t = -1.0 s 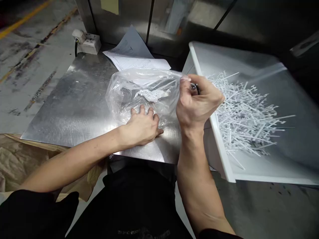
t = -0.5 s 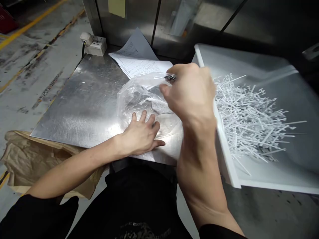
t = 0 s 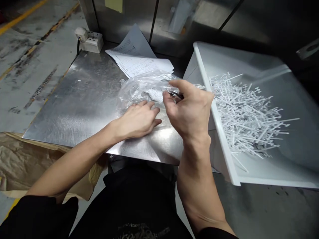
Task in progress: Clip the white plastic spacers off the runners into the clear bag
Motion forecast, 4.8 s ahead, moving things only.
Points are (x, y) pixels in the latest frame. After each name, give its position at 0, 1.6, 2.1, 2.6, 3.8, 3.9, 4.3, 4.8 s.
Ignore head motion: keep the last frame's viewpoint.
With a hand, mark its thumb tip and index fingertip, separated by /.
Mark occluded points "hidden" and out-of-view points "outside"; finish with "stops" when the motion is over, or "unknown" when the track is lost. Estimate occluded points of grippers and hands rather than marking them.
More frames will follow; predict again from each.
clear plastic bag: (145, 94) (133, 107) stops
metal nail clipper: (175, 96) (168, 178) (170, 178) (169, 190) (168, 112) (168, 114) (167, 126) (167, 127)
white plastic runner with spacers: hidden outside outside hidden (150, 124) (152, 128) (156, 135) (155, 137)
right hand: (168, 92)/(167, 83) (159, 163)/(154, 161) (166, 183)/(162, 178) (174, 192)/(156, 182) (165, 117)/(163, 115) (165, 118)/(164, 117) (164, 130)/(164, 125) (164, 129)/(162, 126)

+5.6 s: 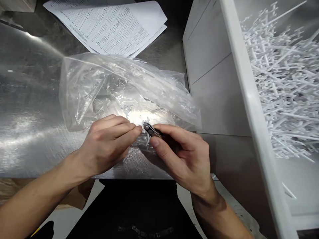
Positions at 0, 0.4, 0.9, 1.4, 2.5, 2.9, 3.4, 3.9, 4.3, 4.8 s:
metal nail clipper: (152, 131) (153, 126) (160, 129) (158, 134) (153, 137) (153, 137) (161, 131) (163, 124) (161, 126) (160, 126)
white plastic runner with spacers: (144, 131) (147, 132) (147, 126) (144, 122) (145, 120) (145, 121) (140, 118) (148, 132) stops
left hand: (130, 129)/(143, 135) (132, 129)/(143, 133) (133, 126)/(143, 128) (135, 123)/(138, 124) (135, 122)/(137, 125) (134, 122)/(137, 125) (130, 120)/(138, 123) (130, 127)/(143, 132) (130, 127)/(144, 132) (126, 126)/(141, 134)
right hand: (148, 138)/(146, 130) (152, 130)/(149, 130) (156, 136)/(155, 129) (157, 138)/(156, 135) (152, 142)/(150, 139) (151, 141)/(148, 138) (157, 137)/(157, 132) (159, 131)/(158, 123) (159, 132)/(158, 125) (158, 131)/(156, 124)

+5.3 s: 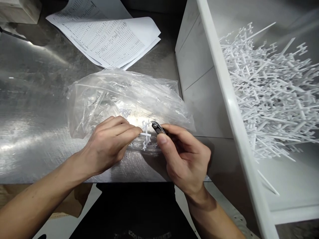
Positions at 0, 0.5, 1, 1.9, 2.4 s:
metal nail clipper: (159, 129) (151, 133) (161, 131) (155, 135) (149, 140)
white plastic runner with spacers: (146, 134) (146, 137) (143, 128) (141, 125) (142, 124)
left hand: (127, 131)/(140, 136) (127, 131)/(139, 135) (131, 129)/(138, 131) (129, 125)/(137, 128) (129, 125)/(137, 128)
right hand: (155, 133)/(154, 128) (149, 139)/(149, 132) (157, 136)/(156, 132) (153, 138)/(152, 135) (147, 145)/(145, 138)

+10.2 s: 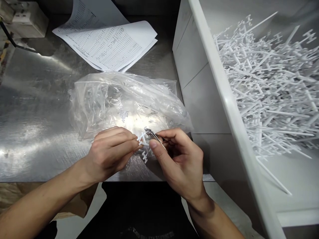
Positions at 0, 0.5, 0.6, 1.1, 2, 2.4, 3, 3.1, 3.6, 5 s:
metal nail clipper: (154, 137) (155, 134) (156, 134) (152, 140) (160, 136) (160, 142) (158, 143) (158, 142) (158, 143) (160, 136)
white plastic runner with spacers: (144, 145) (146, 143) (147, 142) (144, 143) (148, 140) (143, 136) (143, 136) (143, 136) (142, 131) (146, 136)
left hand: (138, 143)/(139, 149) (140, 141)/(141, 147) (143, 142)/(142, 145) (139, 140)/(141, 148) (143, 140)/(142, 143) (140, 136)/(138, 139) (139, 138)/(138, 142) (139, 138)/(138, 143) (139, 131)/(138, 137) (139, 137)/(142, 145)
right hand: (150, 139)/(154, 140) (151, 135)/(155, 141) (152, 136)/(157, 140) (147, 143)/(152, 143) (155, 140)/(159, 141) (158, 143)/(162, 144) (156, 145)/(161, 145) (156, 145)/(159, 144) (154, 145)/(159, 144) (155, 141)/(161, 135)

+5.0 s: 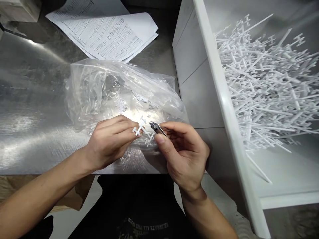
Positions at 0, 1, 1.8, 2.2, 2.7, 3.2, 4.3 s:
metal nail clipper: (158, 129) (159, 127) (152, 133) (152, 132) (161, 129) (160, 135) (153, 138)
white plastic runner with spacers: (144, 130) (148, 135) (145, 133) (144, 132) (146, 128) (143, 127) (143, 123)
left hand: (136, 131)/(140, 139) (139, 132)/(142, 137) (136, 132)/(140, 138) (142, 134)/(136, 143) (140, 129)/(142, 132) (136, 127)/(139, 133) (136, 125)/(138, 130)
right hand: (153, 134)/(159, 128) (154, 129)/(159, 128) (146, 137)/(152, 134) (148, 132)/(151, 132) (157, 132)/(161, 130) (158, 137)/(162, 134) (151, 142)/(155, 138)

